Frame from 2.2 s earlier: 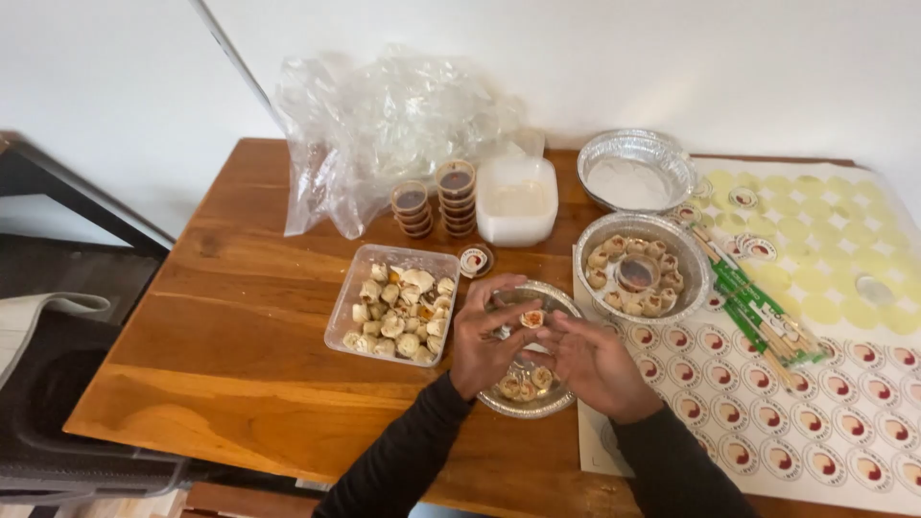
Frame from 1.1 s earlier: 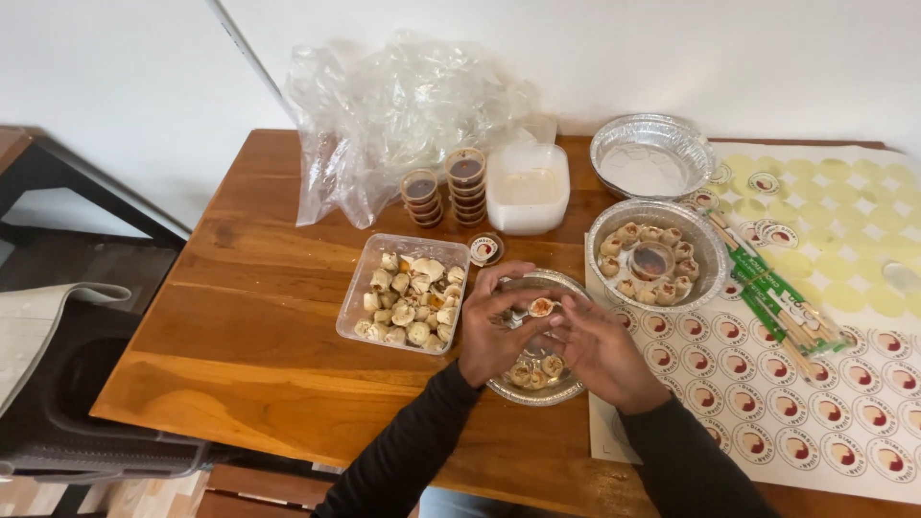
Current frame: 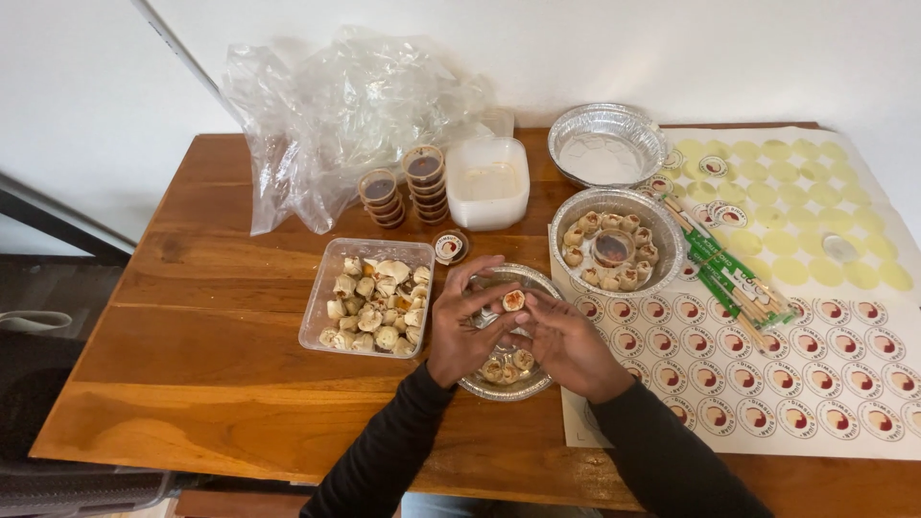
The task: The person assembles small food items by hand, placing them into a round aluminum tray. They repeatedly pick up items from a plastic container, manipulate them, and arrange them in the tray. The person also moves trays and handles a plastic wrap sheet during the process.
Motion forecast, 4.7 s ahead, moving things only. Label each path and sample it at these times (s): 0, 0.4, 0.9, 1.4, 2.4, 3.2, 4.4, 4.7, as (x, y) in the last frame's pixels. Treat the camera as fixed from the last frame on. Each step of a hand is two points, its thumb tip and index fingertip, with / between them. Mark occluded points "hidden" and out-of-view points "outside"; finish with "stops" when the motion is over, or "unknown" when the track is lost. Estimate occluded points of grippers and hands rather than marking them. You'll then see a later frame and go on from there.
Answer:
right hand: (526, 298)/(516, 301) (526, 299)/(511, 291) (526, 300)/(504, 291) (523, 302)/(503, 286) (526, 292)/(511, 302) (527, 293)/(520, 305) (523, 300)/(517, 297) (524, 299)/(515, 297)

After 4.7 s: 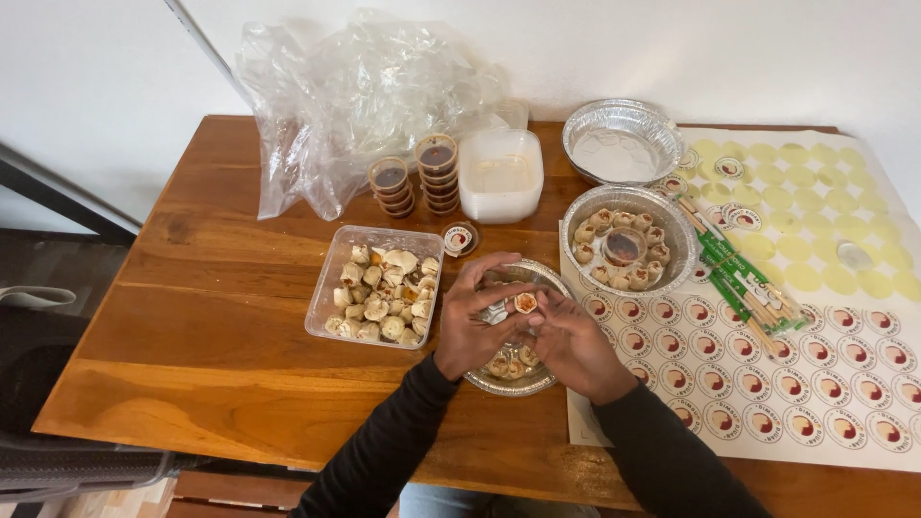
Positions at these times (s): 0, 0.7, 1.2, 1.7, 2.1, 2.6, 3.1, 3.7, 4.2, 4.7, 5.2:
left hand: (543, 316)/(534, 283) (539, 309)/(531, 279) (531, 301)/(520, 276) (535, 300)/(507, 285) (536, 312)/(507, 299) (537, 305)/(517, 285) (529, 307)/(523, 282) (537, 311)/(524, 277) (532, 303)/(520, 281) (531, 300)/(512, 269) (529, 301)/(514, 273)
right hand: (539, 296)/(529, 294) (538, 294)/(522, 289) (539, 288)/(516, 277) (541, 319)/(589, 237) (535, 319)/(582, 238) (524, 308)/(526, 285) (539, 302)/(530, 280) (548, 297)/(550, 261) (599, 281)/(576, 239) (593, 288)/(592, 235) (541, 291)/(524, 274)

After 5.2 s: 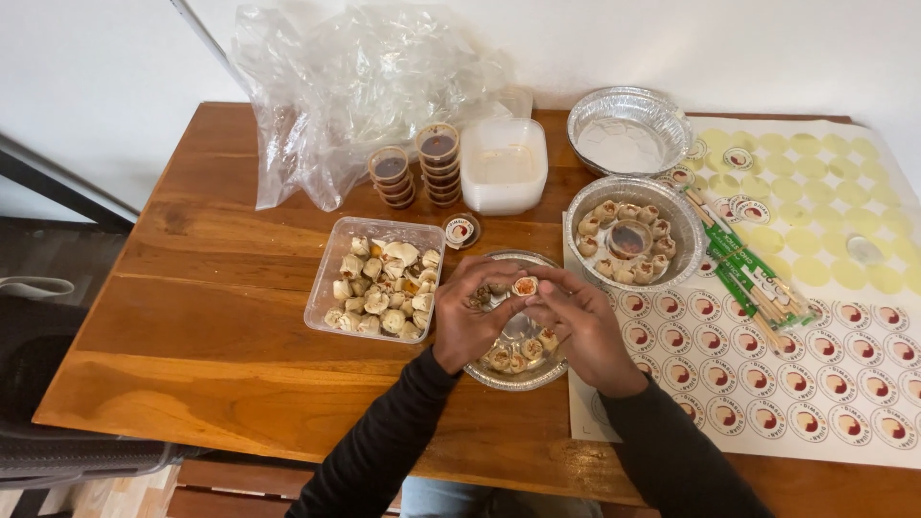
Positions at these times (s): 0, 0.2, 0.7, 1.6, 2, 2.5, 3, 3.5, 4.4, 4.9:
left hand: (532, 295)/(517, 266) (540, 301)/(524, 279) (534, 296)/(512, 272) (544, 305)/(530, 278) (542, 303)/(526, 276) (543, 306)/(534, 282) (542, 307)/(536, 280) (545, 311)/(536, 281) (540, 304)/(524, 281) (543, 301)/(531, 274)
right hand: (544, 285)/(527, 267) (548, 287)/(533, 280) (582, 286)/(581, 230) (541, 284)/(527, 262) (532, 295)/(524, 271) (533, 301)/(527, 272) (534, 307)/(527, 278) (537, 304)/(534, 282) (537, 303)/(533, 283) (542, 297)/(537, 279)

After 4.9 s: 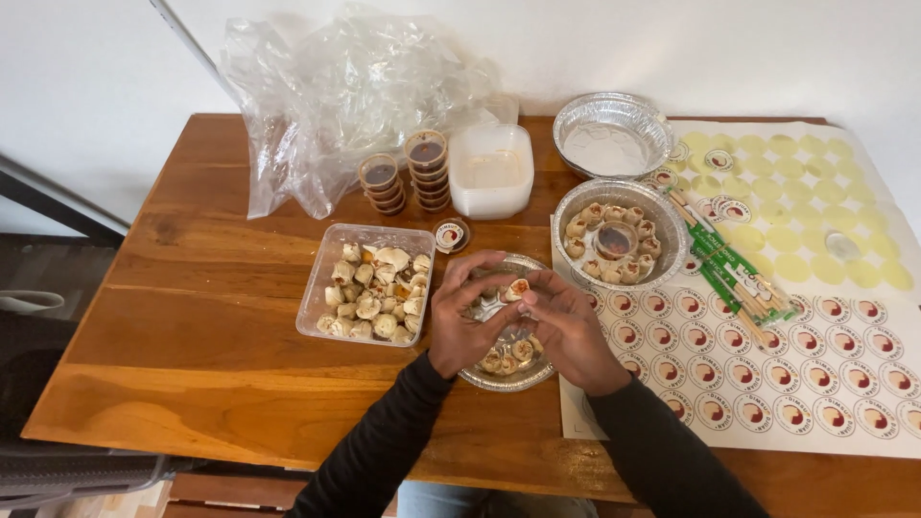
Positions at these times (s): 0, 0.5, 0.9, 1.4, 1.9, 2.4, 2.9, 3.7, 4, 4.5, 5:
left hand: (526, 300)/(514, 275) (528, 302)/(522, 277) (527, 303)/(520, 278) (530, 307)/(525, 280) (529, 304)/(521, 278) (540, 320)/(535, 283) (530, 307)/(527, 273) (521, 301)/(516, 274) (522, 305)/(506, 281) stops
right hand: (527, 297)/(522, 280) (529, 296)/(520, 278) (530, 292)/(518, 279) (529, 295)/(516, 281) (529, 297)/(518, 279) (528, 295)/(515, 287) (528, 295)/(510, 281) (561, 277)/(537, 249) (523, 304)/(510, 281) (524, 303)/(509, 281) (516, 307)/(513, 283)

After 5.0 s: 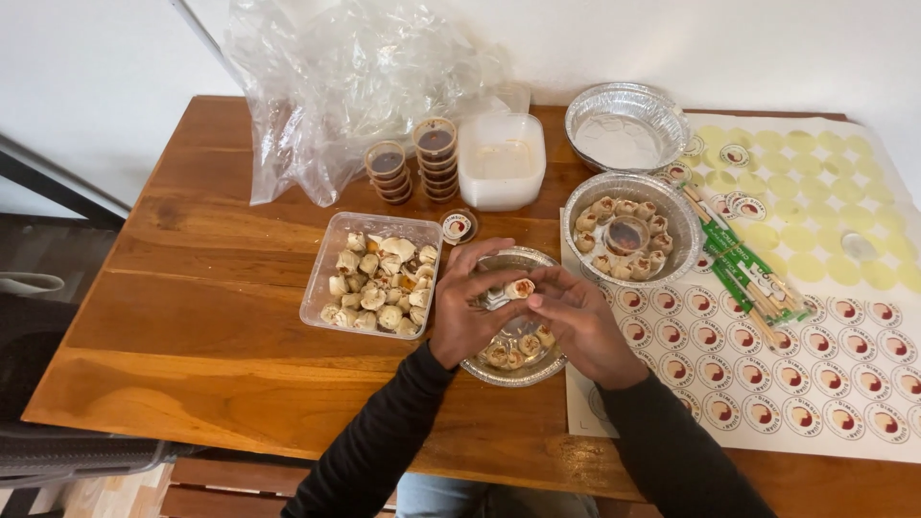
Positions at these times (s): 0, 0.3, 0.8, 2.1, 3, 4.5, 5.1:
dumpling with orange topping: (520, 289) (524, 290) (526, 289) (532, 289) (526, 293) (537, 279) (532, 283)
left hand: (535, 299)/(523, 273) (540, 305)/(535, 274) (540, 298)/(533, 272) (544, 305)/(541, 273) (543, 306)/(535, 279) (538, 292)/(528, 271) (520, 280)/(524, 255)
right hand: (527, 300)/(524, 275) (536, 292)/(525, 276) (535, 290)/(523, 273) (542, 287)/(523, 276) (534, 293)/(526, 281) (544, 286)/(540, 261) (538, 288)/(529, 270)

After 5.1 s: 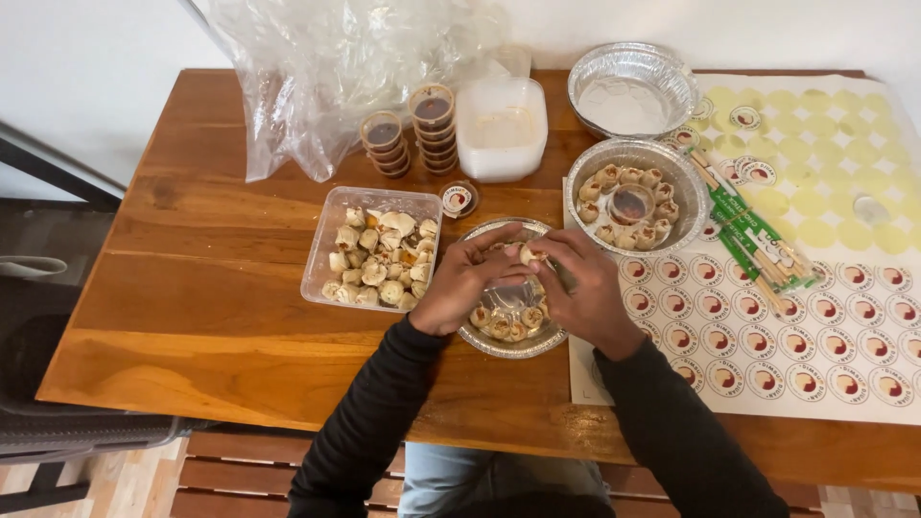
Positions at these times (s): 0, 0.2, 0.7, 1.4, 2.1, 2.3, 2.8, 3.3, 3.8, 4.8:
dumpling with orange topping: (531, 255) (537, 259) (551, 241) (460, 263) (450, 358) stops
round foil tray with a ring of dumplings, no sauce cup: (512, 289) (512, 289) (512, 289) (512, 289) (507, 289) (512, 287) (520, 286) (520, 276) (529, 280) (543, 262)
left hand: (519, 251)/(524, 227) (519, 256)/(495, 204) (484, 237)/(480, 206) (458, 281)/(467, 249) (450, 329)/(437, 329) (454, 318)/(445, 326) (455, 312)/(450, 325) (461, 299)/(456, 314) (460, 289)/(458, 297) (453, 268)/(458, 277)
right hand: (537, 259)/(528, 241) (538, 263)/(527, 246) (549, 249)/(545, 221) (494, 262)/(505, 216) (566, 268)/(574, 264) (573, 263)/(580, 262) (584, 260)/(586, 262) (584, 259)/(591, 262) (590, 255)/(595, 263) (596, 249)/(564, 251)

